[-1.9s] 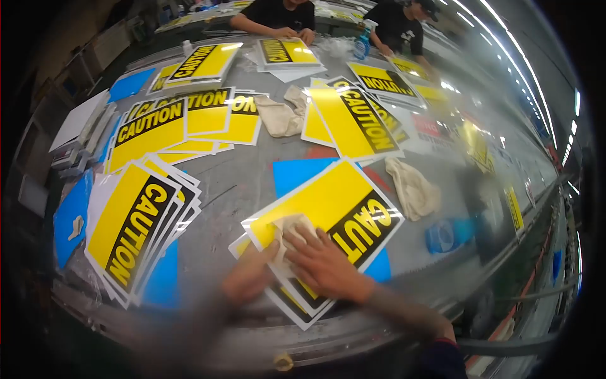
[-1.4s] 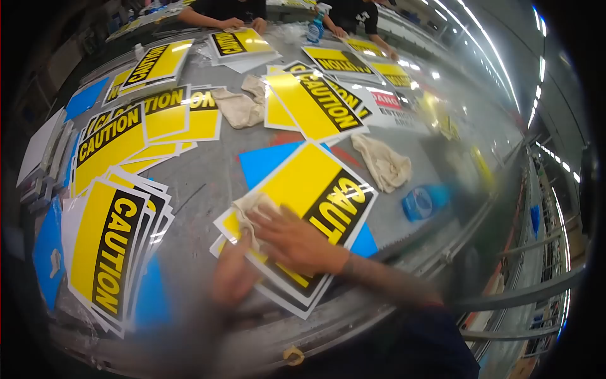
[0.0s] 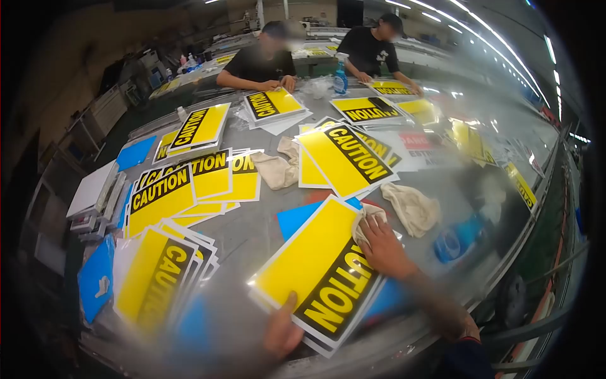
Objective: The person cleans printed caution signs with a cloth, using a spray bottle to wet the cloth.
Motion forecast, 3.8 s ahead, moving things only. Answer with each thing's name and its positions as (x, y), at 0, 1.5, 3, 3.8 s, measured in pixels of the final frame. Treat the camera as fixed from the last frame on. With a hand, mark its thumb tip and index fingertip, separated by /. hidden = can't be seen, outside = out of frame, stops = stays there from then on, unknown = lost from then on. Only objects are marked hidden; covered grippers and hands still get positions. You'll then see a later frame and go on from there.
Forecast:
cream wiping cloth: (368, 223) (361, 237) (324, 276) (359, 224)
left hand: (295, 292)/(300, 283) (311, 306)/(315, 295) (306, 301)/(317, 295) (303, 296)/(314, 288)
right hand: (360, 244)/(363, 223) (345, 264)/(341, 242) (323, 298)/(314, 275) (351, 254)/(347, 233)

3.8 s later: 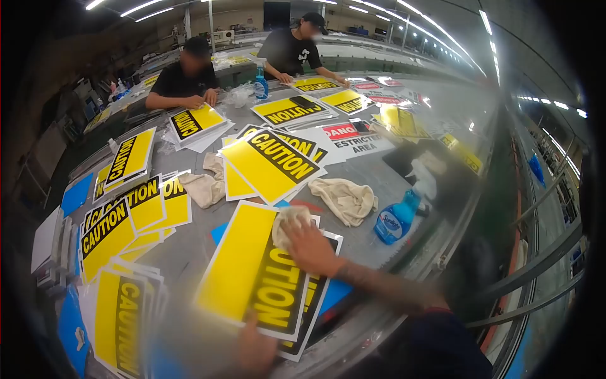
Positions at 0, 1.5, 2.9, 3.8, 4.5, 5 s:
cream wiping cloth: (290, 226) (265, 266) (285, 337) (279, 219) (320, 203) (288, 255)
yellow caution sign: (259, 267) (256, 271) (258, 267) (252, 265) (120, 322) (121, 324)
left hand: (251, 307)/(261, 297) (241, 302)/(258, 293) (257, 304)/(264, 296) (266, 307)/(266, 297) (123, 365)/(108, 366) (200, 336)/(183, 319)
right hand: (289, 257)/(280, 237) (276, 289)/(265, 271) (307, 359)/(290, 348) (289, 249)/(280, 234) (314, 199)/(309, 185) (301, 273)/(285, 254)

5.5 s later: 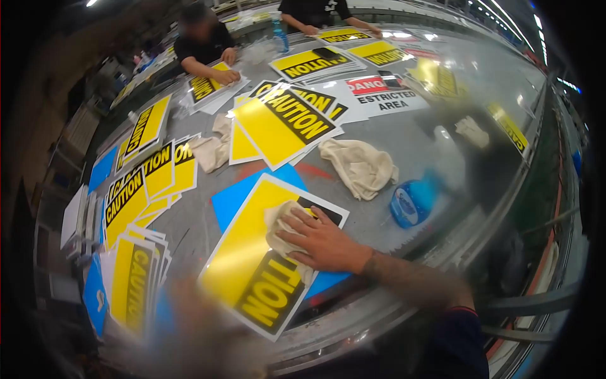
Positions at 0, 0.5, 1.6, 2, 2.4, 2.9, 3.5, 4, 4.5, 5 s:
cream wiping cloth: (287, 226) (290, 227) (282, 226) (280, 228) (280, 228) (278, 228) (252, 240) (318, 215) (310, 231) (250, 221)
yellow caution sign: (270, 254) (273, 254) (250, 266) (245, 270) (245, 266) (242, 265) (264, 257) stops
left hand: (214, 297)/(192, 277) (215, 297)/(196, 278) (206, 297)/(199, 271) (202, 298)/(189, 266) (204, 296)/(182, 257) (212, 289)/(225, 279) (227, 291)/(229, 279) (225, 290)/(225, 275) (224, 290)/(224, 276) (228, 291)/(229, 279)
right hand: (292, 255)/(280, 232) (292, 254)/(280, 231) (293, 250)/(275, 229) (291, 250)/(275, 230) (292, 250)/(276, 231) (285, 256)/(275, 225) (263, 265)/(253, 241) (310, 245)/(307, 218) (314, 251)/(312, 226) (249, 255)/(241, 230)

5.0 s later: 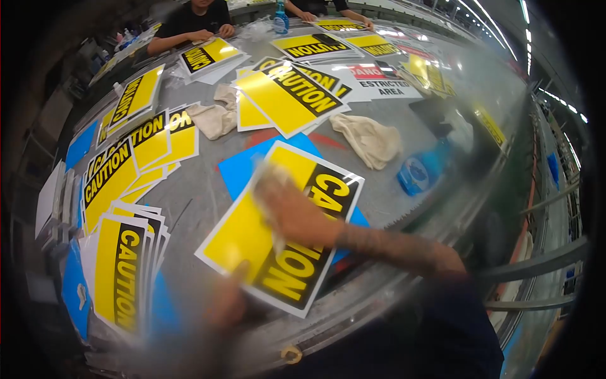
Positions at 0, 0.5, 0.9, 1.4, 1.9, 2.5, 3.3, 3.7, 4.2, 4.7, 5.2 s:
cream wiping cloth: (272, 185) (260, 186) (215, 247) (263, 224) (316, 176) (319, 182) (302, 212) (269, 250) (270, 218) (272, 216) (272, 204)
yellow caution sign: (283, 226) (277, 228) (282, 226) (282, 224) (276, 231) (279, 227) (281, 226) (274, 225) (268, 211) (269, 211) (273, 216)
left hand: (246, 265)/(241, 254) (244, 260)/(245, 249) (187, 247)/(226, 228) (202, 243)/(236, 228) (226, 259)/(270, 252) (270, 284)/(270, 264) (264, 284)/(265, 265) (231, 259)/(267, 254) (224, 260)/(225, 249) (197, 243)/(192, 224) (247, 259)/(254, 250)
right hand: (269, 223)/(262, 195) (268, 204)/(261, 179) (235, 280)/(210, 256) (278, 267)/(262, 234) (305, 207)/(302, 179) (316, 209)/(309, 182) (308, 240)/(295, 215) (284, 268)/(270, 241) (277, 245)/(262, 218) (276, 242)/(262, 215) (282, 233)/(273, 204)

